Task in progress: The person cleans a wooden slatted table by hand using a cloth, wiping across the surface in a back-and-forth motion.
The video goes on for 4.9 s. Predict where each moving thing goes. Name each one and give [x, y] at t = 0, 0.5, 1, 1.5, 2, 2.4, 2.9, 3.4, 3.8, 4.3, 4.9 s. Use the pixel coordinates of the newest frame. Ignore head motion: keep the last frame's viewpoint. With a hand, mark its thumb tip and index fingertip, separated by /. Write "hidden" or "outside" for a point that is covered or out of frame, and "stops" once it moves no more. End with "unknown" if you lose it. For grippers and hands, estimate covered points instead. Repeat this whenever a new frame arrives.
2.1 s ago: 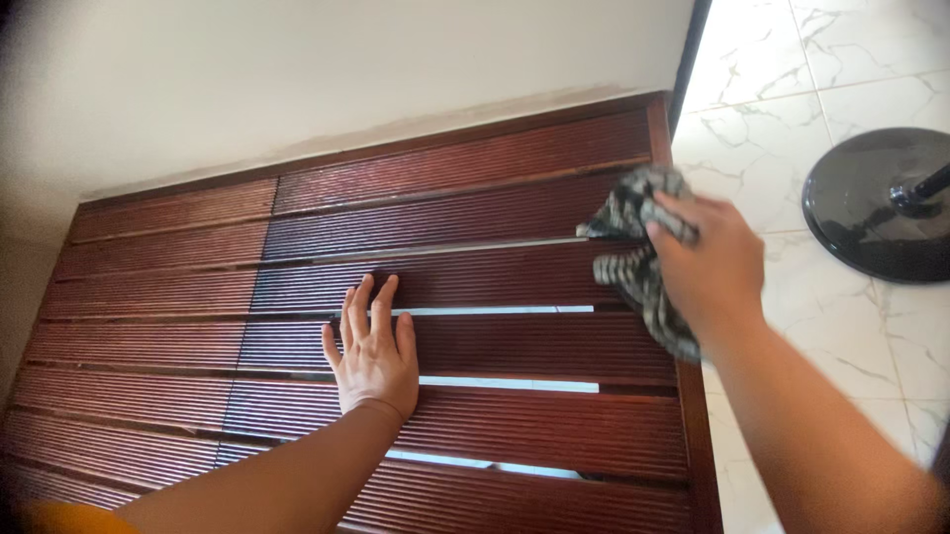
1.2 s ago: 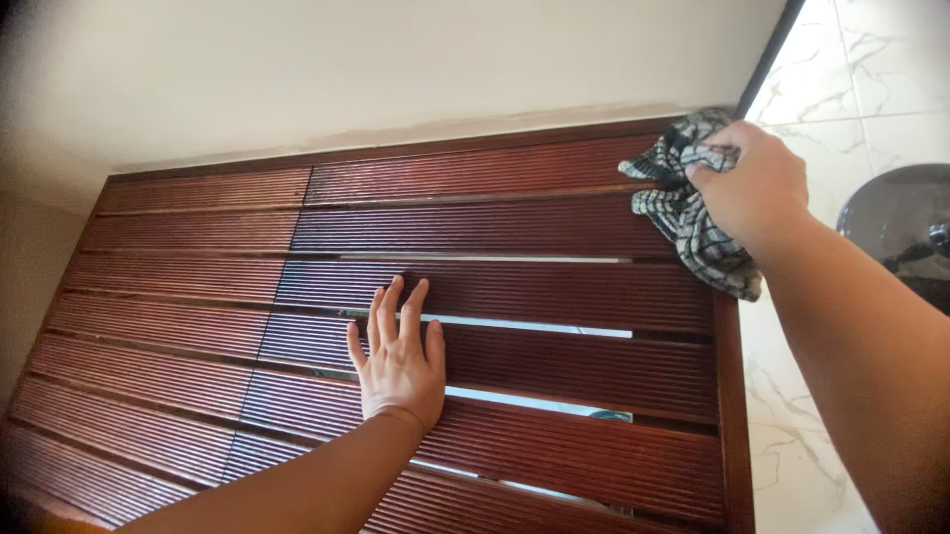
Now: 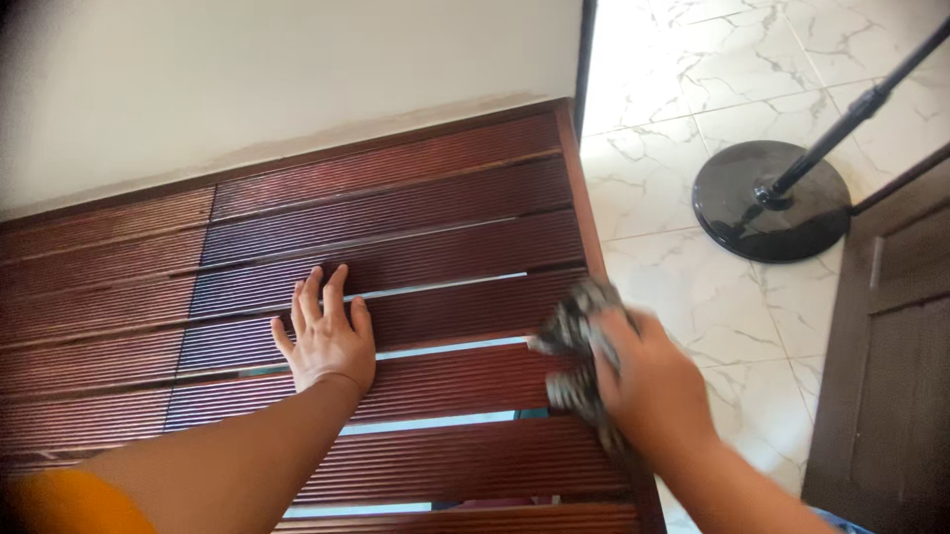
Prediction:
black and white checkered cloth: [588, 363] [603, 426] [593, 365] [576, 285] [580, 264] [588, 340] [567, 204] [576, 224] [600, 264] [585, 199] [588, 238]
right hand: [599, 349]/[598, 321] [622, 431]/[614, 386] [609, 352]/[609, 322] [587, 264]/[591, 244] [591, 238]/[593, 222] [597, 317]/[598, 289] [573, 175]/[581, 153] [581, 192]/[591, 178] [595, 223]/[612, 204] [585, 166]/[603, 141] [587, 196]/[608, 173]

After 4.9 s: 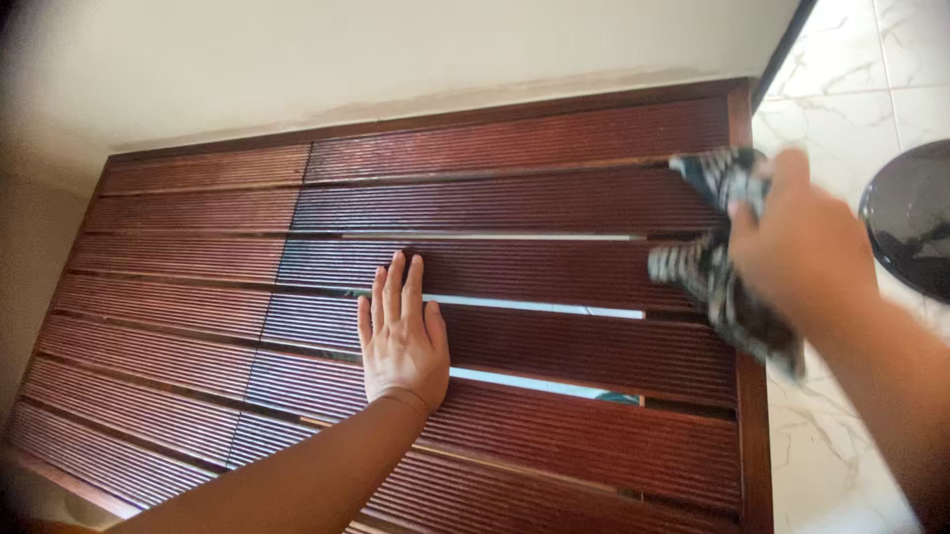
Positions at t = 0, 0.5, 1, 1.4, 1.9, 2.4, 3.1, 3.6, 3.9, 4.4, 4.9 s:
black and white checkered cloth: [727, 255] [718, 196] [704, 259] [714, 372] [716, 411] [707, 334] [697, 150] [591, 292] [597, 325] [342, 269] [620, 250]
left hand: [432, 303]/[415, 255] [435, 303]/[417, 258] [431, 301]/[413, 259] [429, 298]/[410, 255] [426, 299]/[406, 253] [424, 299]/[405, 254] [429, 298]/[412, 253] [428, 292]/[407, 247] [659, 276]/[611, 198] [375, 264]/[348, 217] [640, 288]/[685, 240]
right hand: [738, 203]/[772, 174] [732, 154]/[749, 114] [728, 225]/[732, 194] [734, 336]/[740, 297] [757, 376]/[754, 348] [733, 280]/[734, 258] [704, 104]/[715, 83] [573, 272]/[588, 228] [706, 241]/[721, 208] [759, 340]/[762, 363] [745, 343]/[747, 361]

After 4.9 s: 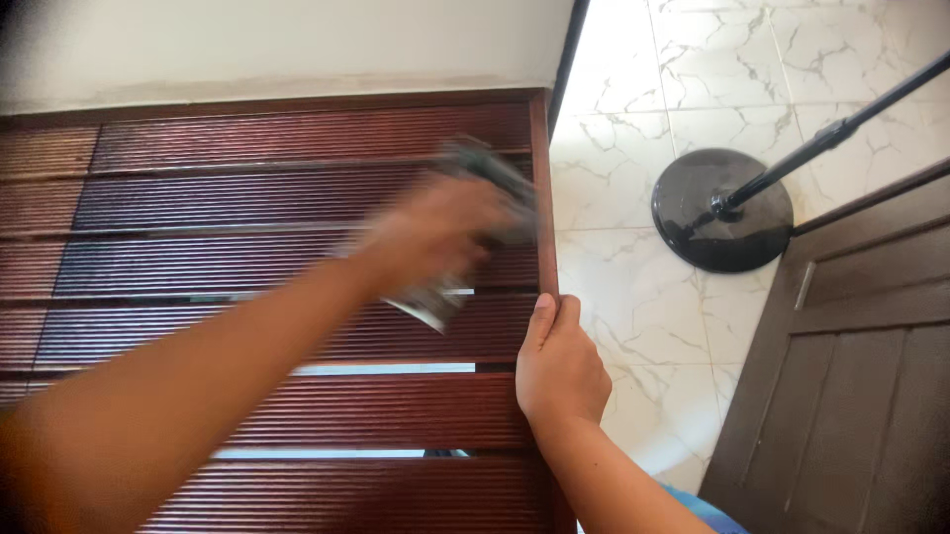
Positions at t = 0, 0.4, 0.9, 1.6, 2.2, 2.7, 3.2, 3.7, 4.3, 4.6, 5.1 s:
black and white checkered cloth: [457, 225] [277, 143] [185, 173] [431, 140] [518, 187] [514, 194] [498, 193] [500, 216] [474, 279] [238, 228] [373, 267]
left hand: [475, 258]/[505, 217] [349, 157]/[334, 119] [214, 214]/[211, 172] [472, 160]/[464, 133] [526, 198]/[558, 166] [528, 197]/[563, 174] [504, 213]/[531, 175] [492, 248]/[526, 192] [470, 296]/[499, 259] [288, 231]/[260, 190] [387, 284]/[410, 241]

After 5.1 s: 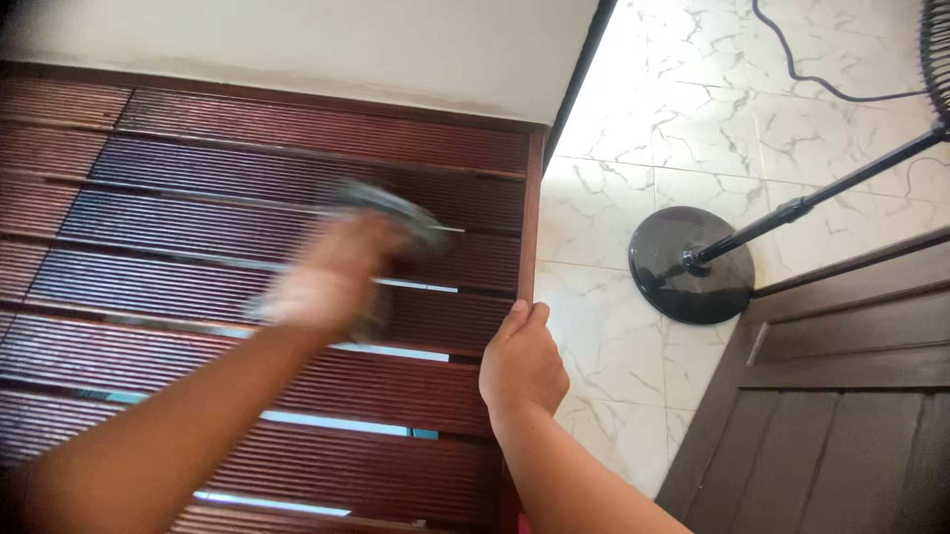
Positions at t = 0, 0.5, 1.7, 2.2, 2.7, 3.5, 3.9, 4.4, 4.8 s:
black and white checkered cloth: [353, 252] [482, 286] [476, 172] [403, 193] [202, 238] [324, 232] [294, 276] [467, 339] [244, 267]
left hand: [365, 270]/[393, 233] [477, 304]/[506, 263] [486, 197]/[500, 158] [430, 214]/[429, 167] [274, 231]/[244, 203] [389, 248]/[372, 203] [308, 300]/[326, 252] [463, 369]/[489, 319] [297, 290]/[254, 248]
right hand: [521, 303]/[522, 326] [523, 297]/[527, 315] [519, 255]/[514, 268] [528, 256]/[522, 265] [531, 266]/[537, 254] [589, 260]/[534, 259] [578, 282]/[529, 277] [563, 243]/[537, 257] [551, 245]/[543, 258]

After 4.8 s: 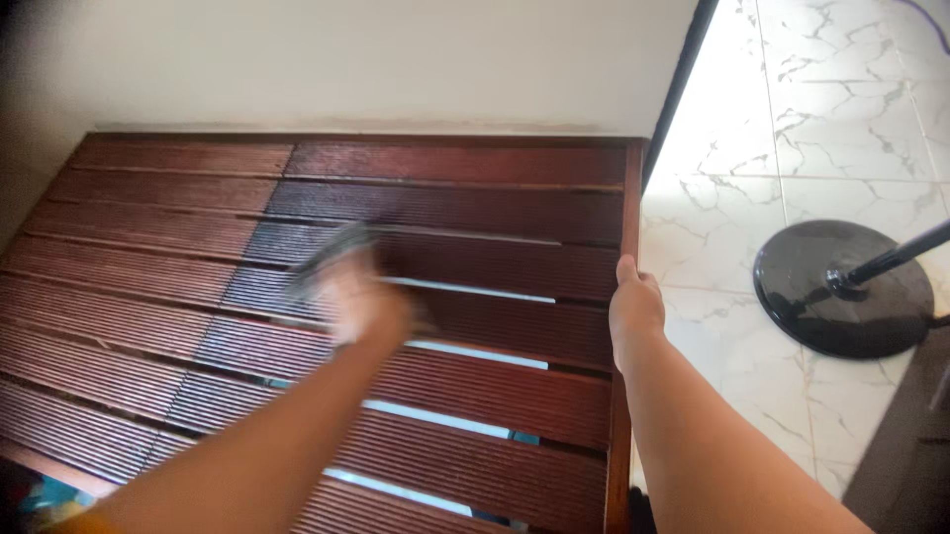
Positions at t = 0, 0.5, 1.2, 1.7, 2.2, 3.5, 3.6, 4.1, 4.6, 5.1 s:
black and white checkered cloth: [349, 279] [319, 275] [287, 265] [235, 258] [304, 234] [256, 160] [255, 180] [291, 260] [483, 349] [374, 297]
left hand: [390, 299]/[357, 262] [354, 300]/[362, 259] [316, 301]/[319, 271] [259, 288]/[258, 259] [310, 262]/[330, 219] [300, 190]/[288, 178] [312, 193]/[294, 178] [322, 289]/[316, 242] [492, 402]/[519, 342] [408, 338]/[404, 296]
right hand: [630, 256]/[624, 271] [624, 246]/[617, 254] [532, 242]/[567, 203] [522, 247]/[557, 210] [519, 244]/[558, 207] [516, 250]/[554, 213] [516, 253]/[553, 214] [517, 259]/[555, 218] [537, 288]/[552, 238] [545, 275]/[561, 228]

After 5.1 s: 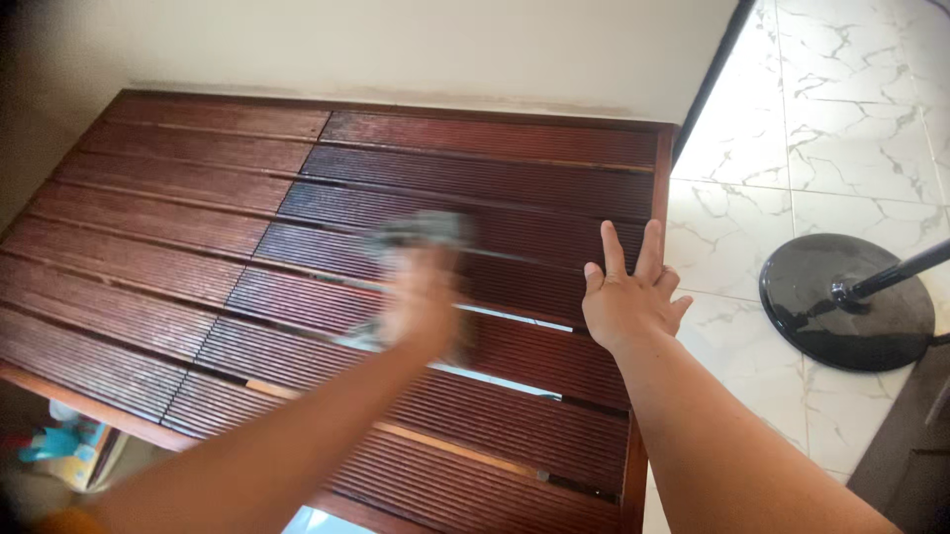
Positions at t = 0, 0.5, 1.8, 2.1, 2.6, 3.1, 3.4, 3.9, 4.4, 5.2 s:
black and white checkered cloth: [416, 279] [287, 264] [176, 221] [295, 227] [349, 217] [203, 232] [425, 292] [252, 281] [284, 256] [361, 256]
left hand: [444, 321]/[443, 280] [316, 329]/[326, 296] [237, 236]/[204, 219] [314, 246]/[316, 210] [373, 240]/[370, 211] [267, 248]/[241, 229] [432, 345]/[438, 294] [312, 296]/[289, 263] [322, 287]/[318, 249] [391, 293]/[389, 251]
right hand: [594, 265]/[610, 224] [594, 258]/[614, 217] [496, 216]/[553, 192] [497, 220]/[515, 186] [492, 224]/[511, 188] [497, 225]/[517, 188] [498, 226]/[518, 188] [578, 261]/[596, 218] [654, 230]/[627, 198] [646, 237]/[636, 210]

